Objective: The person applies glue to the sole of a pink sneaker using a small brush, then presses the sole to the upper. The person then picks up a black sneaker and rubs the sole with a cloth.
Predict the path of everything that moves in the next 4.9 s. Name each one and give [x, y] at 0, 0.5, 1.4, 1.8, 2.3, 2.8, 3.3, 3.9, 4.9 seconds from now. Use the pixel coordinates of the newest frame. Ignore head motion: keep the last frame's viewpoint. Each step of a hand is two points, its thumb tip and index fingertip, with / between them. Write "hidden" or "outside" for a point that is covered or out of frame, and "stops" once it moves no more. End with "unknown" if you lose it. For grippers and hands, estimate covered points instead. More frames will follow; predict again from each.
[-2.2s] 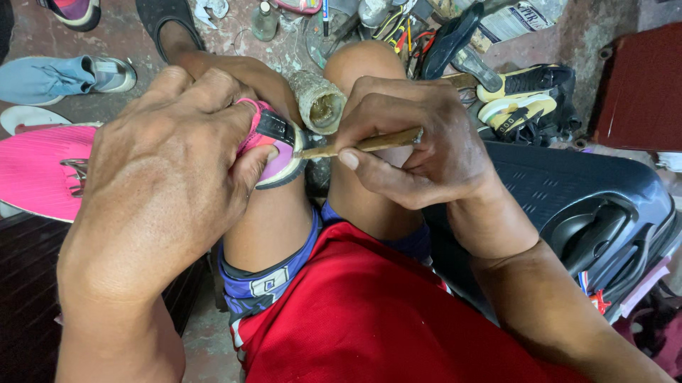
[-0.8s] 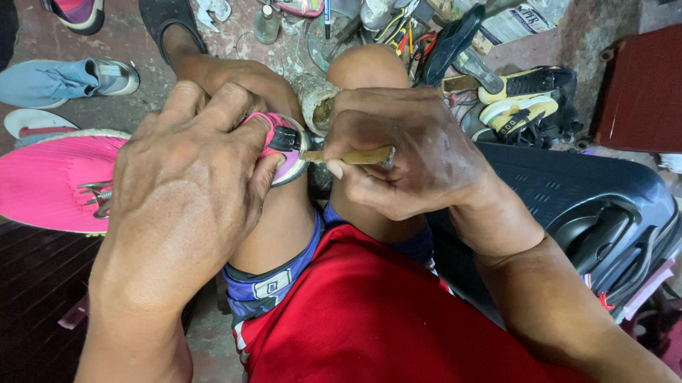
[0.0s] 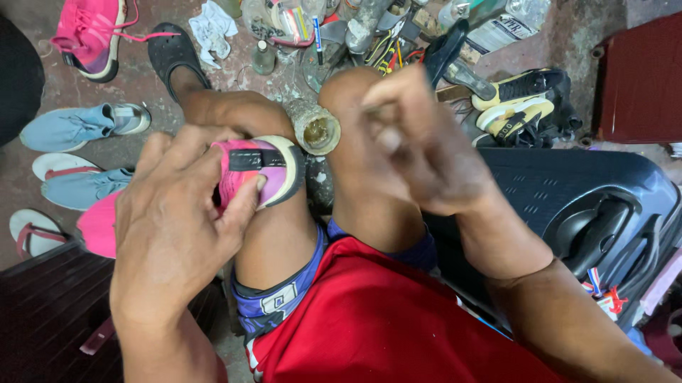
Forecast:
pink sneaker: [226, 179] [195, 210] [192, 216] [238, 186] [281, 223] [296, 221] stops
wooden glue brush stick: [384, 126] [312, 162] [305, 172] [381, 149] [395, 129] [351, 144] [412, 166] [370, 188] [337, 185]
left hand: [256, 184]/[243, 153] [269, 187]/[246, 159] [276, 178]/[252, 158] [266, 171]/[234, 152] [268, 179]/[238, 187] [276, 174]/[245, 174] [273, 169]/[246, 180] [279, 171]/[252, 174] [279, 170]/[254, 179]
right hand: [385, 133]/[379, 114] [327, 170]/[316, 149] [318, 183]/[309, 170] [356, 169]/[355, 144] [391, 126]/[389, 119] [339, 145]/[341, 137] [422, 157]/[408, 150] [364, 185]/[360, 174] [334, 192]/[331, 174]

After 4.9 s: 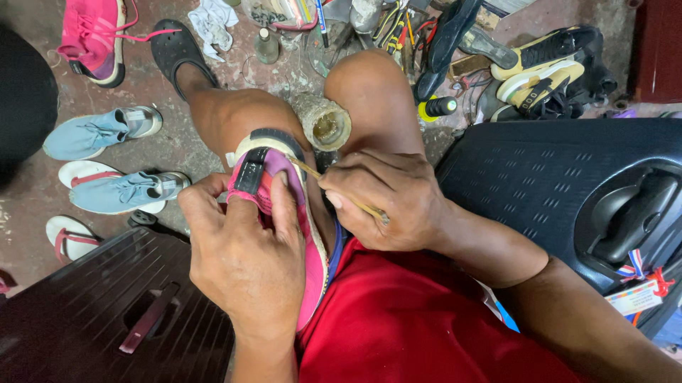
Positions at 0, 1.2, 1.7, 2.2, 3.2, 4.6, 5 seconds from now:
pink sneaker: [296, 223] [291, 243] [258, 182] [268, 203] [292, 255] [320, 296] [299, 250]
wooden glue brush stick: [339, 189] outside outside hidden hidden hidden [417, 117]
left hand: [278, 177]/[254, 188] [257, 203]/[241, 192] [270, 176]/[258, 160] unknown
right hand: [337, 195]/[331, 178] outside outside [363, 14]/[364, 9] [319, 36]/[317, 29] unknown

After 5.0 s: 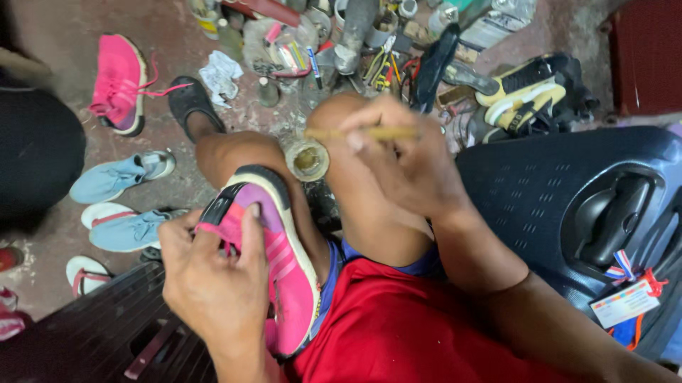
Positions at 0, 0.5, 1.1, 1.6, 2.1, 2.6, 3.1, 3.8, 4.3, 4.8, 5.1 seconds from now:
pink sneaker: [275, 261] [271, 248] [269, 250] [268, 252] [267, 254] [266, 252] [269, 254] [278, 255] [279, 251] [270, 242] [264, 244]
wooden glue brush stick: [362, 134] [325, 165] [373, 165] [320, 213] [309, 216] [309, 218] [319, 215] [326, 213] [324, 221] [394, 168] [328, 159]
left hand: [254, 212]/[225, 231] [252, 205]/[223, 213] [253, 206]/[226, 215] [252, 205]/[229, 214] [250, 202]/[230, 212] [249, 203]/[226, 213] [255, 204]/[239, 219] [266, 204]/[251, 223] [263, 202]/[241, 216] [251, 203]/[230, 203] [242, 208]/[223, 206]
right hand: [351, 135]/[347, 132] [313, 171]/[312, 162] [370, 163]/[365, 166] [312, 214]/[309, 205] [303, 222]/[294, 208] [302, 225]/[292, 208] [307, 220]/[300, 207] [312, 213]/[309, 202] [315, 224]/[306, 211] [369, 173]/[374, 165] [318, 166]/[324, 159]

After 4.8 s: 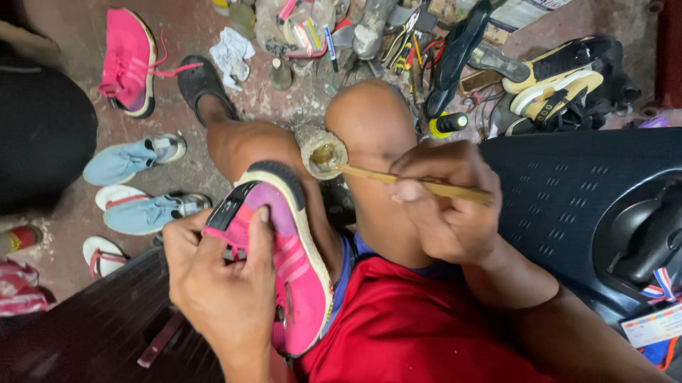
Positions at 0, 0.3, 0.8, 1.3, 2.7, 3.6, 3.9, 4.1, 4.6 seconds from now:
wooden glue brush stick: [416, 184] [342, 166] [366, 204] [334, 213] [328, 237] [346, 233] [326, 237] [318, 233] [311, 225]
right hand: [388, 188]/[394, 181] [331, 173]/[338, 166] [366, 198]/[365, 191] [329, 215]/[330, 208] [322, 243]/[323, 231] [342, 236]/[342, 224] [320, 240]/[317, 228] [314, 242]/[309, 228] [306, 236]/[297, 220]

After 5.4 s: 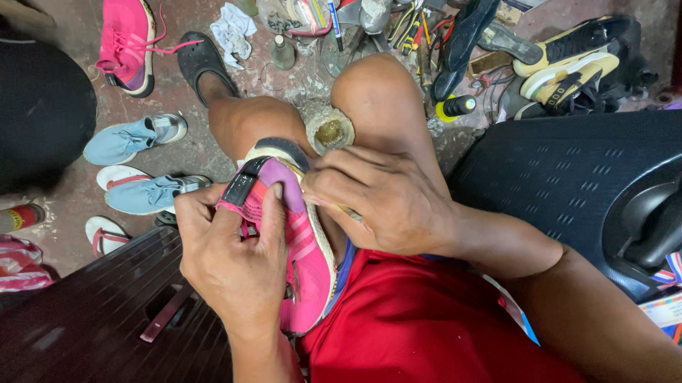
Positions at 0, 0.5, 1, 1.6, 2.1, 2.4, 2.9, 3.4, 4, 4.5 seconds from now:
pink sneaker: [293, 234] [292, 233] [269, 236] [270, 238] [277, 237] [277, 239] [273, 236] [255, 237] [274, 238] [275, 241]
wooden glue brush stick: [332, 204] [337, 201] [433, 152] [289, 166] [335, 143] [346, 159] [305, 189] [440, 127] [341, 136] [340, 136]
left hand: [276, 188]/[250, 188] [276, 185]/[250, 180] [244, 202]/[228, 200] [249, 207]/[228, 198] [262, 199]/[239, 205] [264, 199]/[241, 201] [256, 199]/[236, 201] [233, 206]/[218, 204] [259, 196]/[236, 197] [265, 197]/[235, 193]
right hand: [318, 204]/[310, 188] [325, 204]/[339, 196] [410, 146]/[400, 140] [315, 169]/[299, 155] [320, 188]/[300, 170] [324, 194]/[299, 170] [332, 199]/[305, 186] [442, 91]/[403, 128] [332, 142]/[332, 130] [332, 142]/[327, 133]

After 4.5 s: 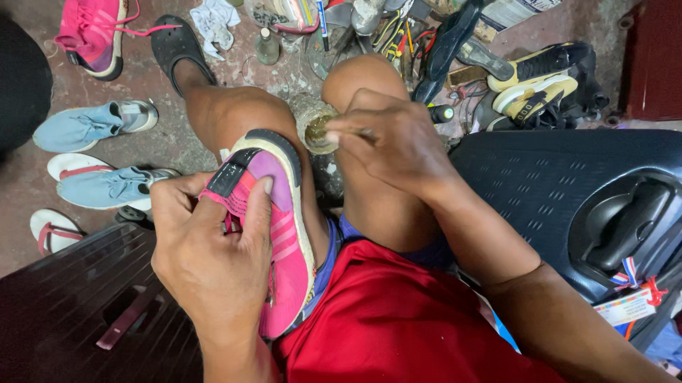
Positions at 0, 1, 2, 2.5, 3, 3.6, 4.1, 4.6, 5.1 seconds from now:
pink sneaker: [275, 232] [282, 233] [281, 235] [289, 232] [267, 237] [250, 224] [244, 228] [251, 215] [251, 215]
wooden glue brush stick: [343, 132] [348, 186] [340, 186] [334, 198] [474, 126] [350, 144] [397, 138] [363, 208] [335, 206]
left hand: [267, 187]/[235, 180] [275, 185]/[247, 182] [271, 191]/[245, 181] [283, 205]/[259, 193] [279, 242]/[253, 229] [274, 232]/[249, 232] [284, 230]/[260, 227] [276, 215]/[255, 206] [280, 211]/[258, 209]
right hand: [335, 137]/[330, 128] [323, 185]/[331, 172] [306, 193]/[305, 174] [324, 201]/[308, 181] [452, 129]/[430, 131] [339, 147]/[338, 137] [376, 137]/[376, 141] [336, 208]/[343, 191] [319, 211]/[324, 195]

